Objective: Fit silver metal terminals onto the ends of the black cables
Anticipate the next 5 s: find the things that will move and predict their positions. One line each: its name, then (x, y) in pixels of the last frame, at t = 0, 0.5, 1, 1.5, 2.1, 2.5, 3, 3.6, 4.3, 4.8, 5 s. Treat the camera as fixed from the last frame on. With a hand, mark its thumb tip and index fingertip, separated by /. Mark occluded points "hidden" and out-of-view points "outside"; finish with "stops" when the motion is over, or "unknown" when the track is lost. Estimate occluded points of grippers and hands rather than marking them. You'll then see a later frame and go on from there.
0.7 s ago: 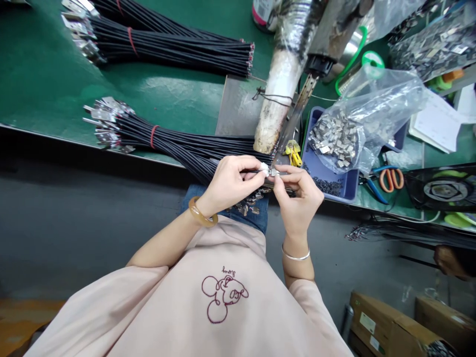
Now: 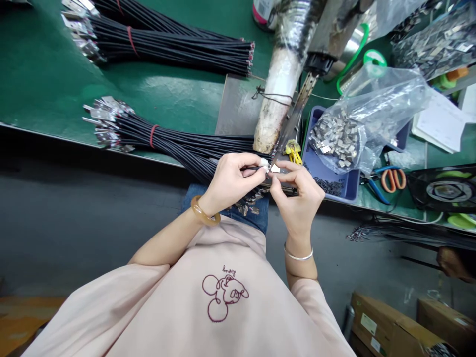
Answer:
black cable with silver terminal: (250, 169) (250, 169) (250, 169) (249, 168) (250, 167) (250, 169) (248, 171) (249, 170) (243, 184) (244, 180) (247, 185)
thin solder wire: (275, 175) (275, 173) (275, 173) (273, 172) (273, 172) (273, 177) (272, 174) (272, 176) (275, 177) (348, 190) (333, 157)
left hand: (264, 171)/(266, 174) (265, 171)/(267, 173) (263, 172)/(265, 176) (267, 172)/(269, 173) (266, 171)/(268, 173) (265, 176)/(264, 182) (266, 174)/(267, 174) (266, 174)/(267, 176) (257, 191)/(260, 193) (258, 185)/(260, 187) (262, 189)/(260, 193)
right hand: (276, 177)/(274, 183) (276, 177)/(274, 181) (275, 177)/(276, 184) (274, 177)/(274, 182) (274, 176)/(273, 181) (274, 182)/(273, 188) (273, 177)/(271, 183) (273, 181)/(271, 186) (270, 182)/(273, 184) (352, 216)/(326, 208) (324, 176)/(323, 181)

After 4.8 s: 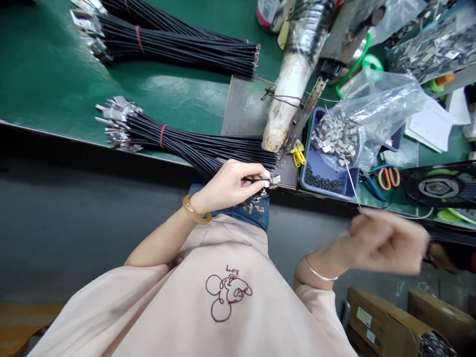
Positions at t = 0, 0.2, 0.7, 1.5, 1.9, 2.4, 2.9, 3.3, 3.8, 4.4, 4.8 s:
thin solder wire: (353, 186) (335, 156) (327, 162) (280, 172) (279, 172) (303, 180) (284, 174) (283, 170) (283, 174) (338, 160) (333, 138)
left hand: (266, 183)/(268, 185) (270, 186)/(268, 191) (273, 180)/(270, 183) (265, 179)/(262, 181) (265, 179)/(261, 182) (272, 178)/(272, 181) (272, 174)/(272, 178) (273, 171)/(273, 175) (273, 172)/(273, 176) (265, 176)/(264, 180) (264, 171)/(263, 173)
right hand: (357, 210)/(331, 204) (327, 174)/(326, 179) (336, 170)/(335, 174) (280, 173)/(275, 182) (277, 173)/(274, 183) (320, 184)/(325, 177) (283, 178)/(284, 181) (283, 173)/(284, 177) (283, 176)/(284, 182) (341, 175)/(343, 177) (337, 162)/(338, 165)

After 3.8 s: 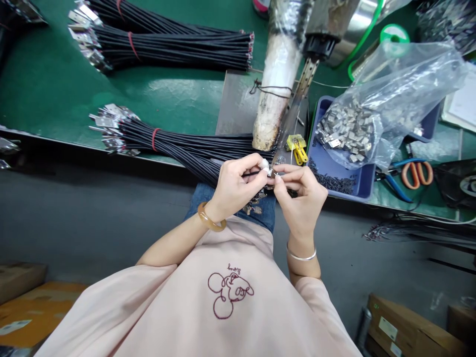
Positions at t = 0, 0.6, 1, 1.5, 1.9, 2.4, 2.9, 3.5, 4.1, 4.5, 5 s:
black cable: hidden hidden (257, 165) (251, 182) (245, 176) stops
silver metal terminal: hidden hidden hidden (289, 191) (269, 174) (269, 174) (268, 174) (270, 177) stops
thin solder wire: (277, 175) (344, 157) (342, 130) (296, 177) (279, 175) (277, 177) (275, 175) (277, 176) (281, 179) (273, 180) (276, 184)
left hand: (266, 172)/(266, 177) (257, 177)/(256, 181) (260, 171)/(259, 172) (261, 178)/(261, 180) (261, 178)/(261, 180) (262, 179)/(264, 182) (261, 178)/(258, 185) (264, 183)/(265, 186) (261, 183)/(261, 187) stops
right hand: (276, 177)/(277, 183) (348, 174)/(351, 176) (347, 158)/(349, 161) (295, 187)/(301, 195) (271, 180)/(270, 179) (271, 180)/(269, 182) (272, 181)/(268, 179) (275, 181)/(272, 181) (282, 188)/(283, 187) (270, 184)/(268, 182) (277, 192)/(279, 191)

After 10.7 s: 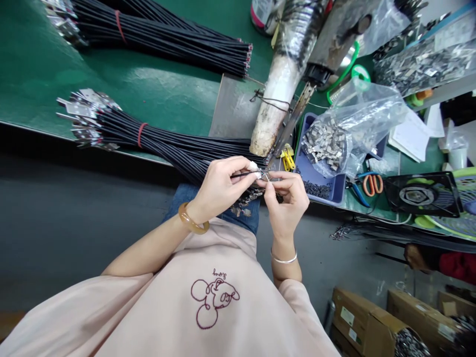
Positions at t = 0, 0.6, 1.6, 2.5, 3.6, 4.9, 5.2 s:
black cable: (241, 175) (242, 174) (238, 185) (237, 183) (242, 179) stops
thin solder wire: (268, 178) (267, 180) (266, 189) (273, 189) (271, 179) stops
left hand: (255, 176)/(256, 177) (258, 176)/(258, 176) (249, 186)/(248, 193) (250, 185)/(251, 190) stops
right hand: (268, 182)/(268, 187) (266, 182)/(266, 186) (266, 192)/(265, 186) (279, 185)/(274, 193) (273, 181)/(270, 181) stops

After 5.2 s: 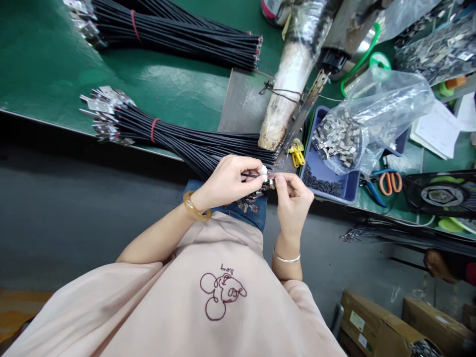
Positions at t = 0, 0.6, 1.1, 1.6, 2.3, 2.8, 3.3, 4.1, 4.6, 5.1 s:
black cable: (250, 176) (250, 175) (250, 176) (250, 177) (250, 175) (251, 174) (250, 172) (253, 167) (253, 171) (243, 193)
silver metal terminal: (271, 182) (271, 184) (271, 183) (268, 183) (273, 182) (272, 180) (274, 177) (274, 172) (274, 176) (262, 192)
thin solder wire: (276, 175) (276, 175) (276, 175) (272, 177) (309, 184) (278, 178) (287, 175) (280, 169) (279, 174) (346, 189)
left hand: (261, 178)/(260, 183) (262, 178)/(260, 182) (262, 178)/(260, 183) (261, 180)/(259, 185) (266, 179)/(263, 185) (267, 179)/(263, 184) (265, 175)/(265, 180) (269, 168)/(269, 175) (267, 172)/(265, 177) (258, 193)/(257, 197)
right hand: (277, 174)/(269, 179) (277, 176)/(270, 180) (277, 175)/(269, 180) (270, 178)/(269, 182) (313, 186)/(313, 176) (278, 182)/(278, 183) (285, 180)/(287, 183) (279, 171)/(281, 175) (279, 178)/(279, 183) (353, 202)/(363, 191)

